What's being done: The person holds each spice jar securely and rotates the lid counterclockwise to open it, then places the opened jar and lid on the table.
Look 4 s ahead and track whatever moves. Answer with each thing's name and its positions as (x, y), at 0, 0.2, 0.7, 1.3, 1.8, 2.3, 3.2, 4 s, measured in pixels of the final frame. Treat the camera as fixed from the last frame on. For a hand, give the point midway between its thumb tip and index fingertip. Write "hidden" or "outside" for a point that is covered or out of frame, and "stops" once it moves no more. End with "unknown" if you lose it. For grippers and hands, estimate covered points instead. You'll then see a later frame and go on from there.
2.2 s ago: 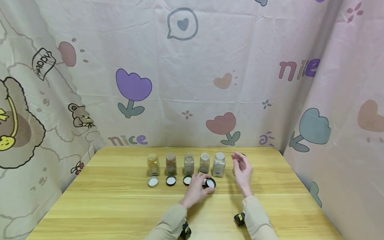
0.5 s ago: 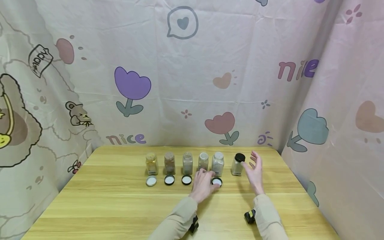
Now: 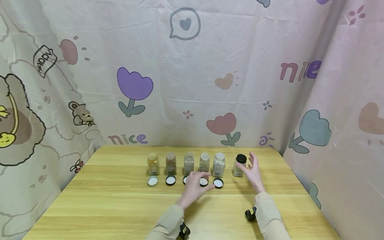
glass jar of pale spice: (239, 167) (239, 167) (239, 167) (239, 168) (239, 175) (237, 183) (219, 191) (198, 193)
black lid with white liner: (241, 158) (241, 158) (241, 158) (241, 159) (241, 167) (239, 174) (221, 182) (199, 183)
left hand: (209, 182) (203, 181) (197, 183) (195, 183) (193, 182) stops
right hand: (242, 159) (241, 159) (236, 163) (237, 165) (236, 172) (234, 181) (216, 188) (194, 190)

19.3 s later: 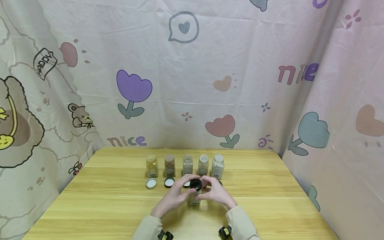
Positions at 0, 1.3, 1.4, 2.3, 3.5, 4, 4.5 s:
glass jar of pale spice: (195, 195) (199, 194) (200, 195) (217, 195) (234, 178) (234, 173) (234, 169)
black lid with white liner: (196, 185) (191, 178) (191, 177) (195, 190) (200, 197) (202, 196) (216, 192)
left hand: (195, 186) (191, 177) (190, 176) (195, 193) (199, 201) (201, 199) (216, 192)
right hand: (191, 194) (195, 195) (197, 195) (214, 196) (233, 176) (234, 171) (234, 167)

